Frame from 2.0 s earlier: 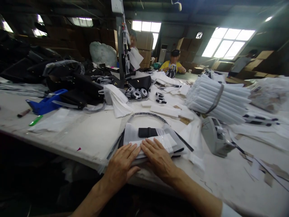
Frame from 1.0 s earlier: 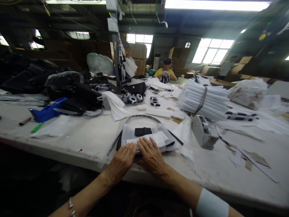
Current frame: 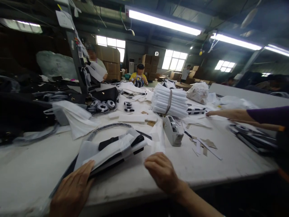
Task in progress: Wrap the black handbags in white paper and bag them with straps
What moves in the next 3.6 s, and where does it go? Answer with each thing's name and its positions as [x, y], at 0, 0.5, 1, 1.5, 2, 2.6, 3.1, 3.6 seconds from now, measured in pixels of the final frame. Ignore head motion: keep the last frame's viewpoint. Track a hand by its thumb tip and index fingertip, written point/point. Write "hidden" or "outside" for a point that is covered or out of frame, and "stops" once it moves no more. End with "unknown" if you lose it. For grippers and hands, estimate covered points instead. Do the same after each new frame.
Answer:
black handbag wrapped in white paper: [111, 151] [112, 153] [109, 153] [110, 152] [104, 149] [100, 140] stops
long white paper strip: hidden [159, 143] [158, 146] [155, 149] [129, 168] [132, 158] [114, 163] hidden
left hand: [93, 182]/[95, 168] [95, 183]/[97, 168] [95, 183]/[96, 169] [94, 182]/[94, 169] [85, 176]/[86, 163] [78, 172]/[74, 160] [79, 171]/[76, 159] [80, 170]/[77, 158]
right hand: [153, 171]/[147, 172] [167, 174]/[168, 178] [173, 168]/[170, 172] [170, 157]/[168, 159] [98, 186]/[103, 189] [127, 133]/[129, 131] [122, 173]/[116, 169] unknown

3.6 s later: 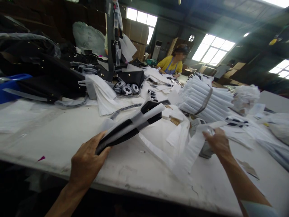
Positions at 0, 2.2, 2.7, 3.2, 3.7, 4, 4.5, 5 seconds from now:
black handbag wrapped in white paper: [130, 125] [131, 128] [132, 127] [135, 142] [138, 139] [136, 138] [136, 138] [138, 139]
long white paper strip: hidden hidden [121, 164] [121, 164] [121, 164] [127, 120] [112, 110] [115, 129]
left hand: [109, 149]/[107, 136] [106, 153]/[107, 141] [108, 150]/[108, 140] [117, 163]/[125, 153] [125, 166]/[134, 155] [128, 163]/[136, 152] [129, 162]/[136, 151] [130, 161]/[136, 152]

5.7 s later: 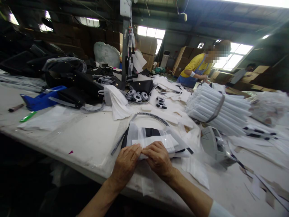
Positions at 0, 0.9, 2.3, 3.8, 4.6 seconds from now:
long white paper strip: [143, 139] [144, 163] [139, 170] [145, 139] [157, 141]
left hand: [141, 162]/[146, 154] [142, 162]/[148, 155] [144, 161]/[150, 157] [145, 159]/[149, 157] [148, 165]/[152, 157]
right hand: [149, 161]/[144, 159] [154, 202]/[154, 202] [144, 197]/[139, 200] [147, 150]/[147, 152] [156, 142]/[155, 141]

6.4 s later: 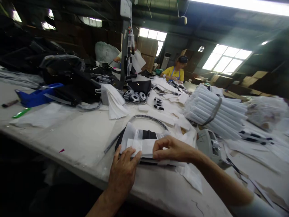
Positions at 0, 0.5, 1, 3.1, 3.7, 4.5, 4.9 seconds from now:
black handbag wrapped in white paper: [147, 146] [149, 152] [148, 149] [148, 159] [150, 154] [150, 160] [152, 159]
long white paper strip: [138, 143] [136, 149] [136, 145] hidden hidden hidden hidden
piece of clear tape: [149, 155] [137, 150] [137, 145] hidden hidden hidden hidden
white rectangular foam pad: [163, 118] [163, 118] [163, 118] [163, 118] [162, 117] [156, 115] [156, 115]
left hand: [135, 166]/[145, 158] [139, 165]/[144, 158] [137, 166]/[145, 158] [132, 138]/[132, 139] [137, 136]/[136, 135] stops
right hand: [158, 163]/[161, 166] [140, 157]/[141, 150] [138, 148]/[142, 138] [192, 162]/[188, 156] [178, 130]/[178, 125] [161, 115]/[162, 111] [180, 123]/[181, 124]

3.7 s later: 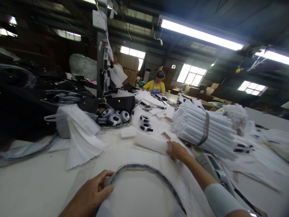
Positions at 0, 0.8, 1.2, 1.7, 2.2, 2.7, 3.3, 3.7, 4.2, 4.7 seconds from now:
black handbag wrapped in white paper: [140, 211] outside outside outside outside outside outside stops
brown hang tag with string: hidden hidden hidden hidden hidden [173, 156] [158, 149] [107, 176] [98, 185] [95, 179]
white rectangular foam pad: [151, 143] [144, 147] stops
left hand: [115, 192]/[116, 184] [115, 193]/[119, 183] [116, 191]/[119, 183] [116, 190]/[118, 183] [116, 190]/[119, 183] [116, 191]/[118, 183] [114, 180]/[117, 168] [109, 197]/[119, 167] [102, 172]/[104, 178] [97, 200]/[102, 191]
right hand: [173, 158]/[171, 150] [150, 139]/[151, 133] [174, 147]/[175, 149] [177, 157]/[176, 149] [173, 150]/[172, 147] [179, 165]/[177, 166] [166, 152]/[168, 154] [117, 166]/[120, 167] [105, 186]/[111, 190] [110, 162]/[110, 162]

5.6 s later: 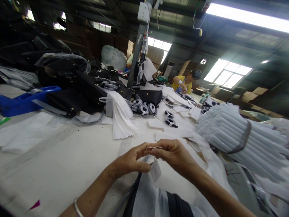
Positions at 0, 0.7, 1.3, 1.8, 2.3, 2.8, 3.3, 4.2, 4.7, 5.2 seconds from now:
black handbag wrapped in white paper: [167, 202] [167, 202] [166, 202] [165, 200] [165, 200] [165, 200] [165, 200] [168, 204] [170, 208] [169, 201]
brown hang tag with string: [154, 166] [176, 162] [164, 179] [156, 175] [161, 170] [145, 157] [144, 159] [133, 162] [128, 153] hidden
left hand: [156, 175]/[162, 159] [146, 153]/[147, 157] [149, 165]/[151, 165] [145, 160]/[144, 162] [147, 156]/[146, 160] [146, 152]/[144, 156] [150, 158]/[152, 162] [133, 163]/[131, 165] [126, 149]/[124, 150] [145, 159]/[145, 158]
right hand: [154, 157]/[153, 158] [188, 142]/[195, 152] [150, 169]/[150, 173] [161, 174]/[154, 167] [160, 170]/[158, 164] [148, 158]/[148, 166] [143, 157]/[148, 157] [145, 166]/[144, 164] [170, 145]/[170, 141] [177, 150]/[176, 141]

